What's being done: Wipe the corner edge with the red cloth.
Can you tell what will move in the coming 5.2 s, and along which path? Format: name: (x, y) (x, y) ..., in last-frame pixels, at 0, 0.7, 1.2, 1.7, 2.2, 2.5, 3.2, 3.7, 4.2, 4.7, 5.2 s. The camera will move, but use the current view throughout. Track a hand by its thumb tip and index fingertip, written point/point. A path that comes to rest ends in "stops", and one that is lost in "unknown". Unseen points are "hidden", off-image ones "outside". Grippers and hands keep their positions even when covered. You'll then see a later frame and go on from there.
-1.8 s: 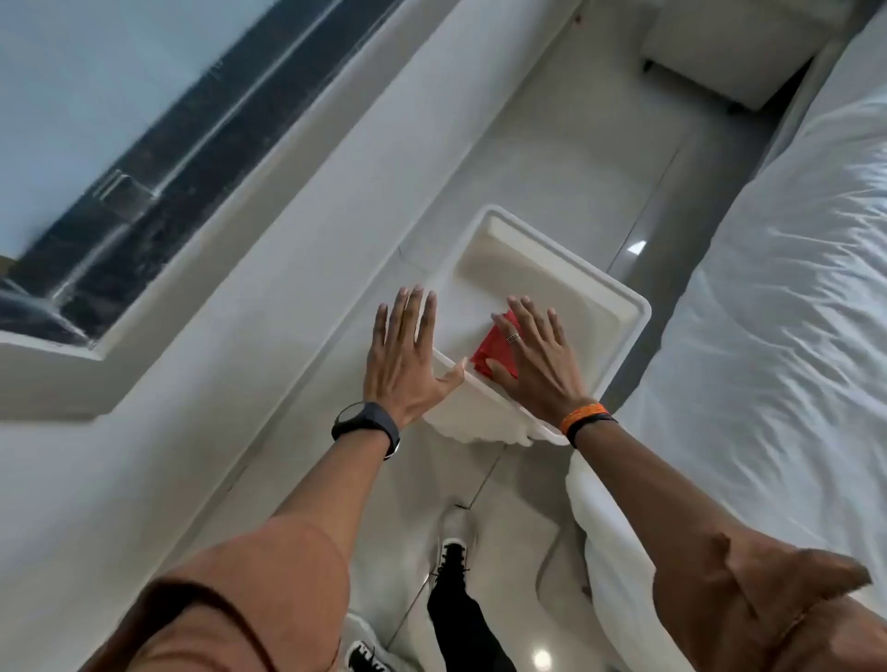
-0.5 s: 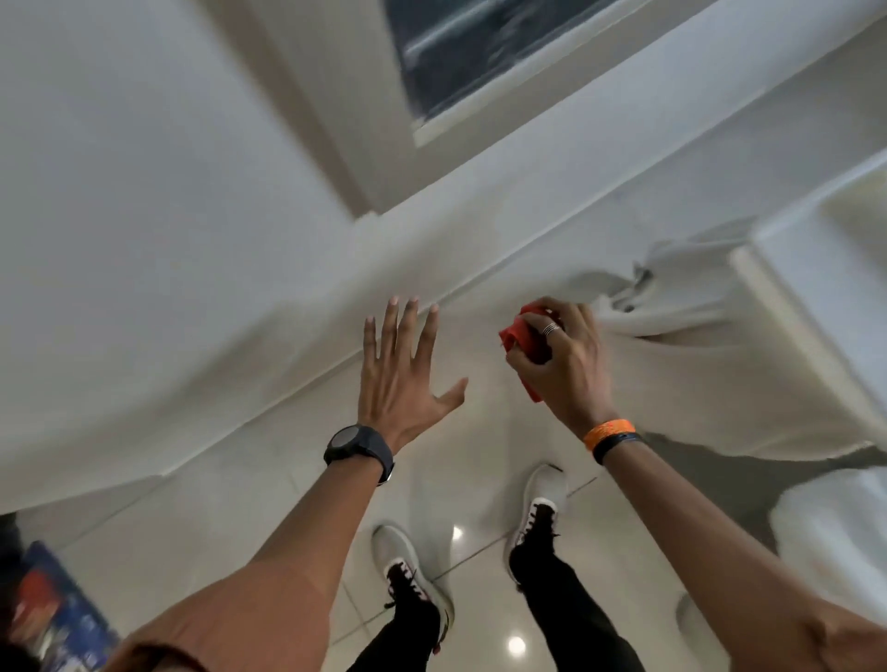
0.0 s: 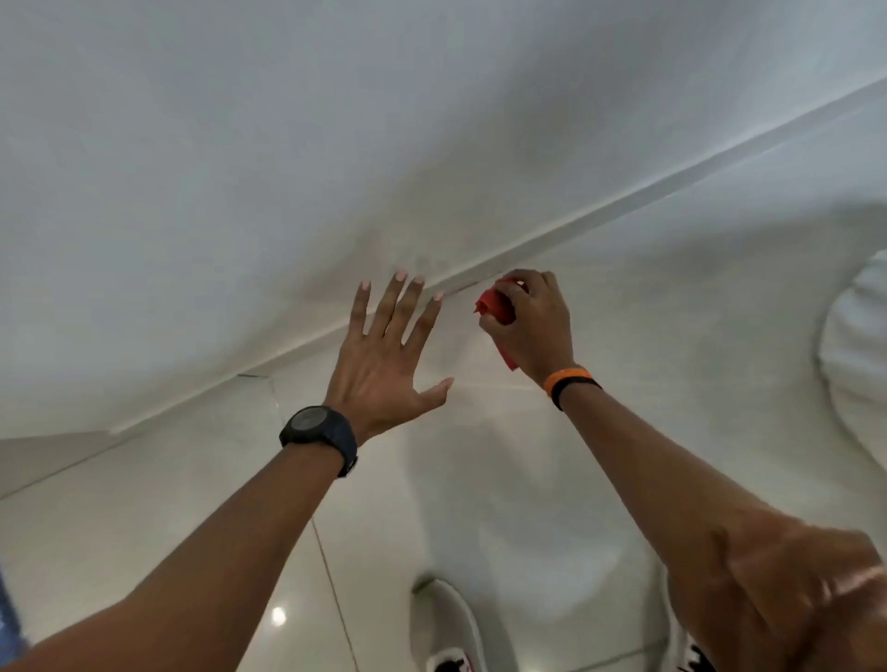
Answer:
red cloth: (498, 313) (500, 291) (458, 300) (427, 317) (405, 322) (493, 283) (449, 301) (457, 299) (480, 290) (446, 312) (424, 322)
left hand: (451, 376)/(434, 288) (420, 330)/(427, 263) (392, 318)/(426, 264) (391, 319)/(432, 268) (393, 314)/(433, 276) (384, 310)/(433, 279) (383, 300)/(433, 275) (383, 313)/(431, 272) stops
right hand: (485, 322)/(500, 294) (494, 313)/(507, 285) (448, 327)/(463, 294) (431, 339)/(442, 307) (412, 342)/(421, 327) (488, 299)/(501, 284) (452, 316)/(458, 319) (459, 316)/(474, 298) (478, 307)/(489, 292) (443, 327)/(455, 302) (418, 338)/(432, 315)

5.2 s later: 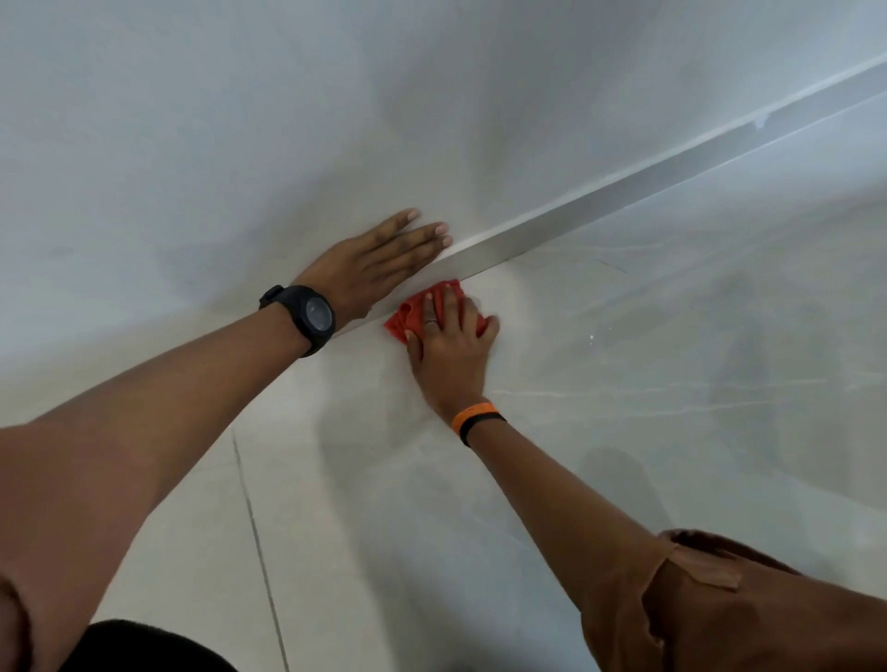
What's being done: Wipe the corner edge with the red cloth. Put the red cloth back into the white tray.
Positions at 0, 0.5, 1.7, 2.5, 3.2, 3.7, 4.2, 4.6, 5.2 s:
red cloth: (427, 312) (482, 277) (488, 278) (470, 285) (462, 288) (468, 288) (497, 278) (677, 306) hidden
left hand: (378, 301)/(441, 237) (372, 302)/(432, 235) (371, 305)/(441, 233) (374, 305)/(438, 229) (373, 306)/(437, 229) (371, 304)/(436, 231) (377, 306)/(448, 229) (595, 386)/(624, 158) unknown
right hand: (419, 333)/(437, 306) (465, 301)/(495, 281) (463, 296)/(497, 276) (446, 303)/(478, 281) (463, 300)/(480, 304) (459, 301)/(478, 291) (498, 310)/(510, 282) (670, 348)/(677, 302) unknown

